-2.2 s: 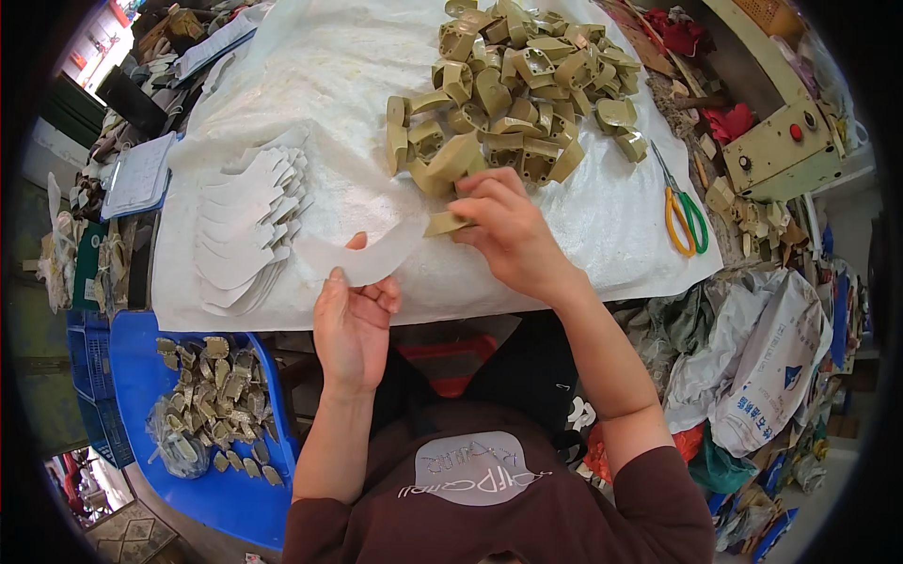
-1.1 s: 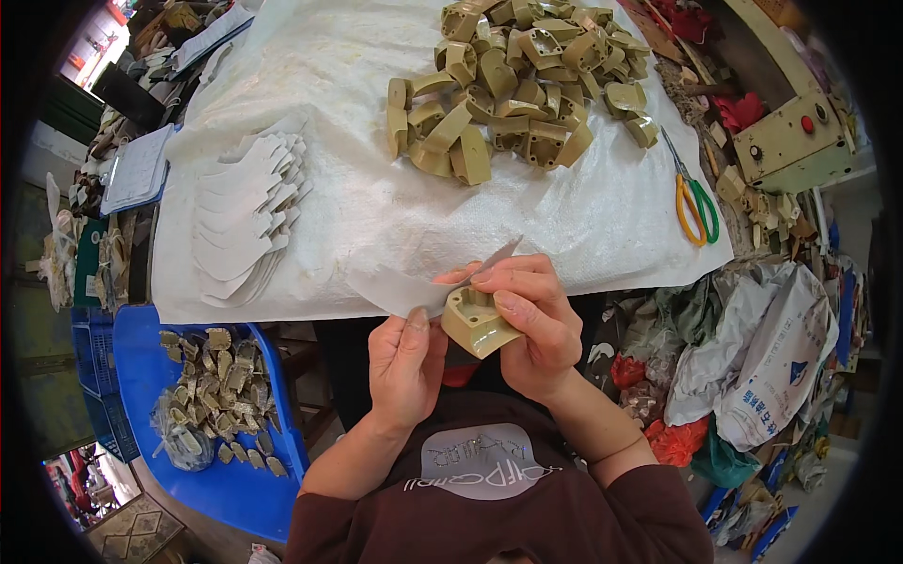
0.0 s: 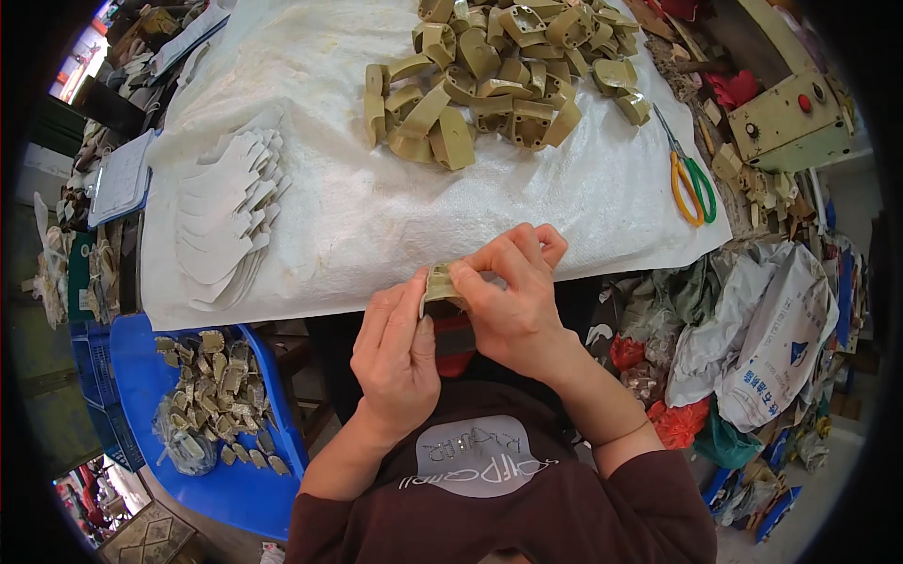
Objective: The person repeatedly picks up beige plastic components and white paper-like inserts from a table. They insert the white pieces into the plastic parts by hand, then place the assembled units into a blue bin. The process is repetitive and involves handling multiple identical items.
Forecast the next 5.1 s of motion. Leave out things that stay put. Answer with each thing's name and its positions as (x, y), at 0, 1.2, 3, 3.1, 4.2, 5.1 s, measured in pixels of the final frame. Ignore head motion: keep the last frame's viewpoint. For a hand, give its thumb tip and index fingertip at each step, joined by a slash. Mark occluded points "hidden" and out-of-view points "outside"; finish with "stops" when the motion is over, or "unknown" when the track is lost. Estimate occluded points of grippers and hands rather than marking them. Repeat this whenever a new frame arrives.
beige plastic heel block: (442, 286) (440, 329) (457, 310) (459, 314) (474, 348) (430, 299)
white-backed gold cover strip: (425, 293) (459, 287) (452, 313) (454, 318) (455, 333) (407, 290)
left hand: (423, 309)/(424, 277) (437, 347)/(433, 351) (463, 320)/(451, 313) (463, 317)/(452, 312) (438, 339)/(446, 254) (384, 307)/(391, 235)
right hand: (462, 296)/(449, 276) (504, 286)/(473, 279) (465, 307)/(476, 295) (469, 312)/(479, 298) (458, 309)/(445, 311) (470, 297)/(452, 250)

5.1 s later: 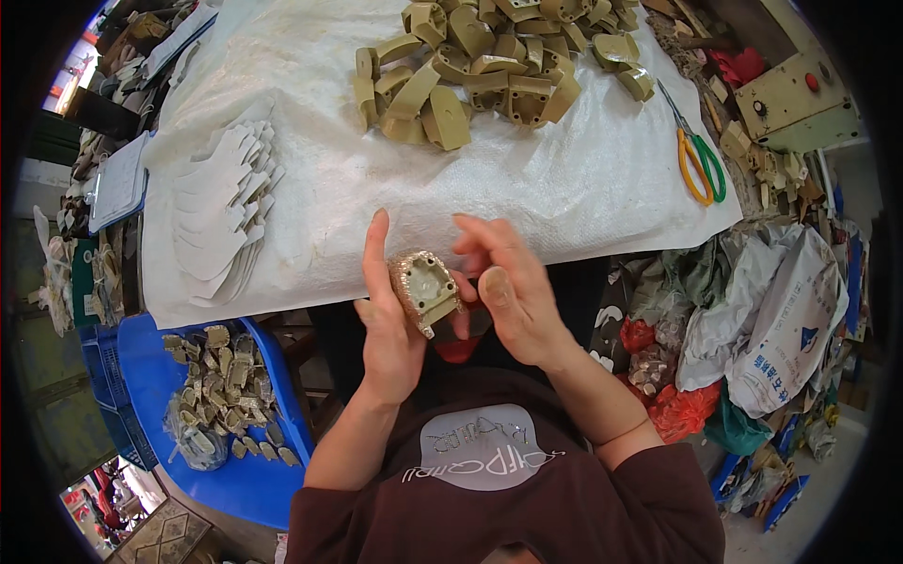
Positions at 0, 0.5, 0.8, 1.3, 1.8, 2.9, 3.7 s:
beige plastic heel block: (426, 286) (447, 296) (451, 301) (476, 284) (480, 259) hidden hidden
white-backed gold cover strip: (402, 278) (445, 271) (449, 321) (466, 267) (478, 246) hidden hidden
stack of white-backed cover strips: (220, 207) (220, 207) (220, 207) (220, 207) (220, 207) (208, 222) (199, 89)
left hand: (375, 296)/(385, 221) (455, 321)/(433, 267) (455, 319)/(445, 268) (481, 292)/(457, 266) (472, 283)/(447, 266) (212, 291)/(180, 278) (263, 264)/(243, 226)
right hand: (466, 282)/(447, 234) (470, 259)/(454, 261) (465, 266)/(465, 276) (493, 250)/(471, 242) (480, 264)/(473, 234) (254, 257)/(228, 249) (256, 91)/(250, 70)

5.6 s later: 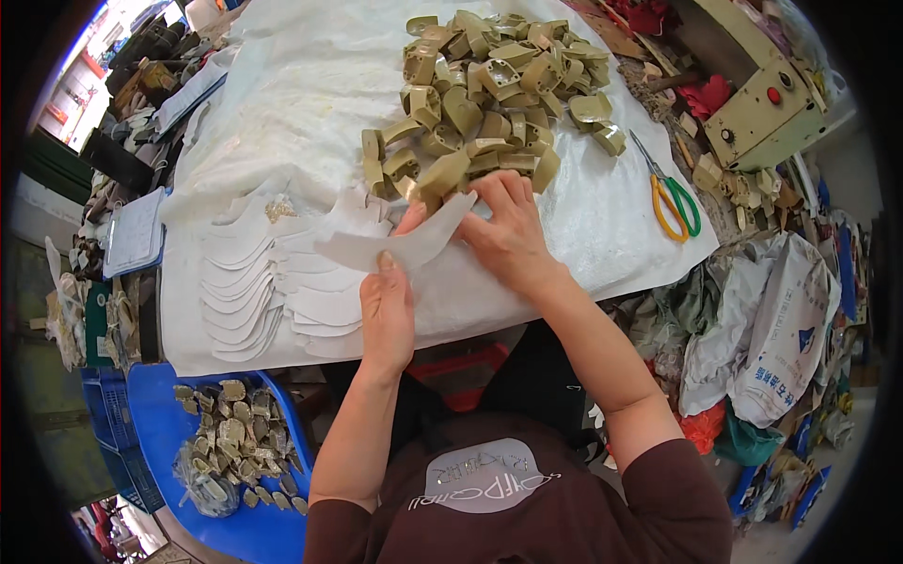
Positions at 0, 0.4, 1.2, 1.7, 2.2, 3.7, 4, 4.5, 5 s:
beige plastic heel block: hidden hidden (521, 249) (464, 351) (461, 352) (456, 343) (417, 337) (467, 353) (460, 349)
white-backed gold cover strip: (399, 248) (397, 242) (424, 238) (409, 328) (409, 343) (465, 360) (429, 302) (480, 337) (471, 337)
left hand: (386, 250)/(412, 209) (395, 242)/(420, 205) (425, 242)/(458, 215) (404, 336)/(434, 305) (415, 354)/(439, 318) (468, 357)/(457, 354) (417, 361)/(413, 360) (463, 375)/(463, 374) (456, 360)/(446, 366)
right hand: (457, 229)/(452, 208) (471, 228)/(459, 218) (523, 261)/(531, 238) (467, 343)/(475, 330) (462, 344)/(468, 331) (470, 363)/(460, 345) (465, 372)/(468, 344) (513, 332)/(482, 334) (491, 342)/(462, 320)

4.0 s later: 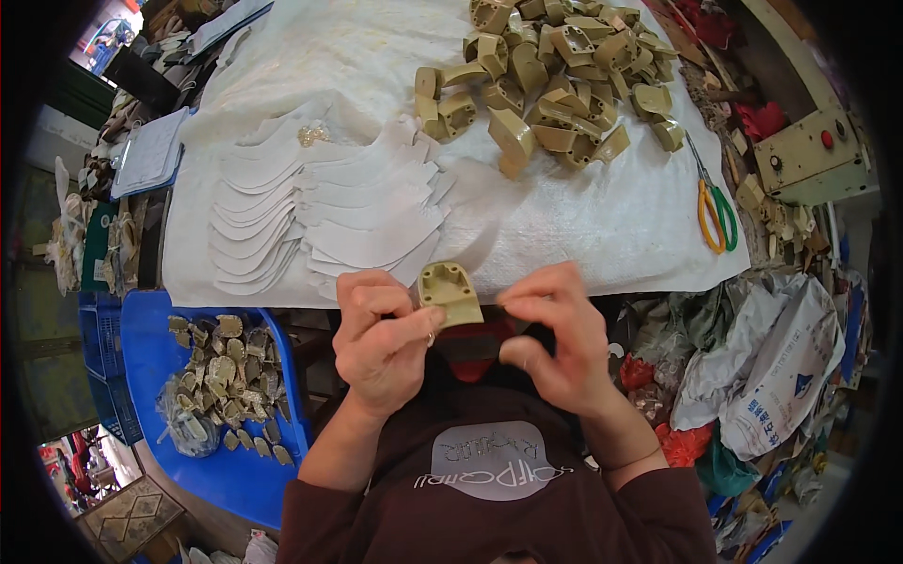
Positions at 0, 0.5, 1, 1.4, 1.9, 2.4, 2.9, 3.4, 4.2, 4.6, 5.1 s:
beige plastic heel block: (450, 293) (499, 320) (493, 315) (501, 312) (495, 305) (509, 314) (488, 329) (482, 323) (482, 294) (494, 315) (502, 321)
white-backed gold cover strip: (470, 257) (516, 305) (507, 304) (515, 320) (491, 306) (488, 313) (477, 300) (470, 300) (478, 288) (498, 293) (504, 295)
left hand: (442, 320)/(444, 318) (490, 343)/(494, 342) (485, 326)/(475, 330) (488, 323)/(483, 317) (503, 319)/(490, 306) (497, 354)/(507, 337) (473, 321)/(469, 261) (462, 313)/(454, 247) (494, 319)/(444, 234) (488, 339)/(486, 280) (505, 336)/(484, 296)
right hand: (496, 340)/(504, 310) (553, 306)/(519, 303) (528, 313)/(498, 283) (514, 297)/(500, 260) (503, 311)/(509, 293) (513, 341)/(517, 262) (491, 346)/(493, 283) (494, 321)/(463, 290) (485, 317)/(497, 268) (520, 280)/(503, 281) (526, 282)/(502, 285)

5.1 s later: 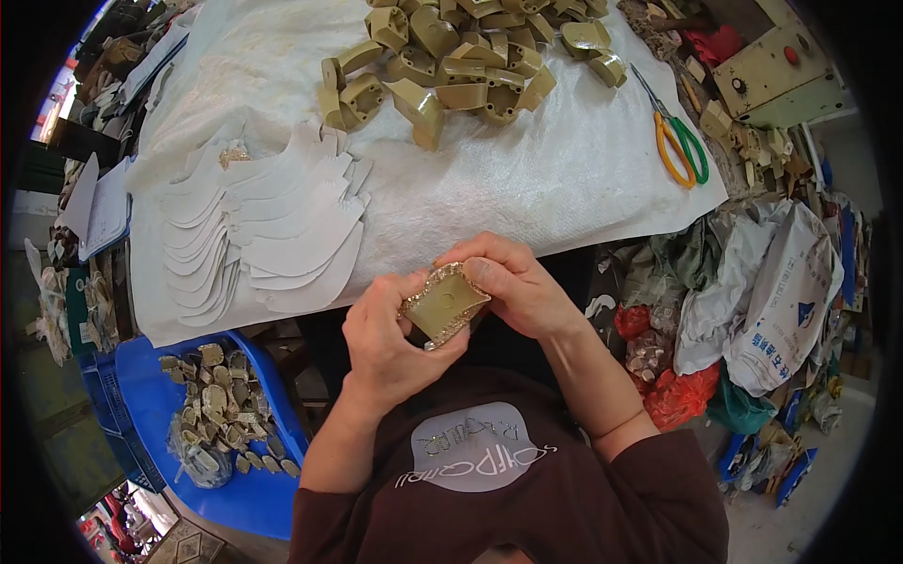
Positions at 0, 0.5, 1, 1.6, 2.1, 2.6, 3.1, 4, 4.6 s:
beige plastic heel block: (444, 303) (434, 289) (327, 321) hidden hidden hidden hidden hidden hidden
white-backed gold cover strip: (442, 275) (429, 264) (335, 310) hidden hidden hidden hidden hidden hidden
beige plastic heel block: hidden hidden hidden hidden hidden hidden hidden (466, 159) (481, 200)
white-backed gold cover strip: hidden hidden hidden (300, 250) (310, 245) (311, 256) (310, 190) (392, 159) (350, 239)
left hand: (457, 317)/(418, 280) (454, 290)/(413, 274) (343, 329)/(293, 310) (261, 329)/(249, 316) (292, 303)/(287, 266) (294, 297)/(282, 259) (294, 300)/(282, 261) (354, 167)/(395, 122) (320, 243)/(359, 207)
right hand: (461, 257)/(438, 265) (450, 267)/(431, 240) (367, 292)/(353, 261) (348, 238)/(347, 237) (357, 211)/(357, 206) (341, 241)/(335, 237) (358, 191)/(362, 196) (480, 201)/(468, 178) (494, 212)/(500, 178)

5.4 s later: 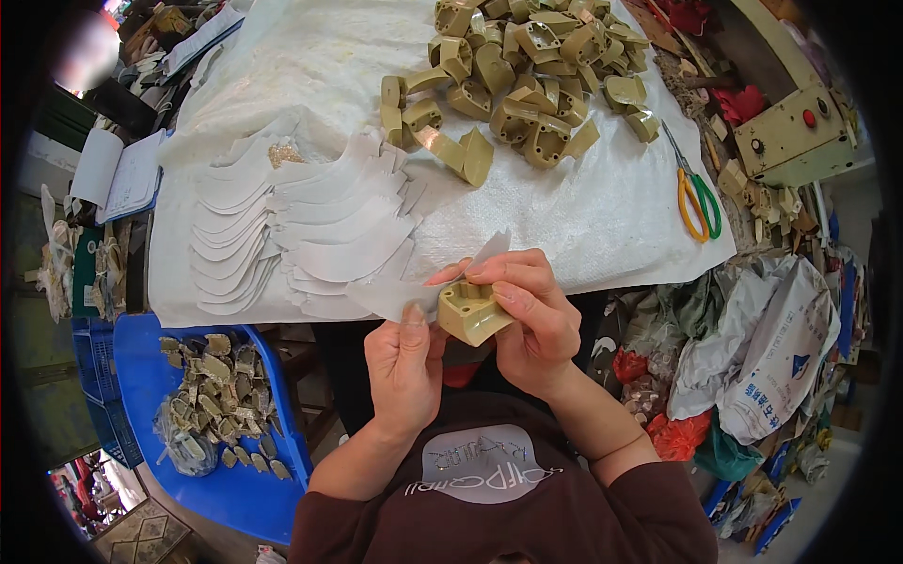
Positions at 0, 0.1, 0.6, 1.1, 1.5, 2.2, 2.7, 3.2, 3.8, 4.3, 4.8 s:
beige plastic heel block: (473, 313) (472, 316) (446, 292) (455, 286) (467, 324) (459, 334) (478, 323) (477, 333) (471, 312) (494, 325) (485, 321)
white-backed gold cover strip: (420, 295) (420, 298) (410, 298) (434, 297) (452, 318) (484, 297) (498, 312) (493, 325) (467, 314) (490, 330) (461, 314)
left hand: (410, 308)/(448, 274) (413, 311)/(449, 279) (399, 305)/(411, 282) (436, 315)/(434, 283) (464, 321)/(448, 314) (460, 347)/(447, 354) (475, 348)/(471, 355) (470, 346)/(466, 346) (473, 321)/(461, 314) (484, 326)/(471, 317) (461, 342)/(461, 270)
right hand: (478, 301)/(493, 292) (473, 302)/(491, 292) (469, 312)/(464, 295) (475, 306)/(467, 287) (467, 342)/(458, 319) (510, 301)/(486, 294) (519, 320)/(484, 309) (487, 335)/(471, 294) (477, 319)/(480, 298) (518, 327)/(509, 305) (490, 354)/(502, 271)

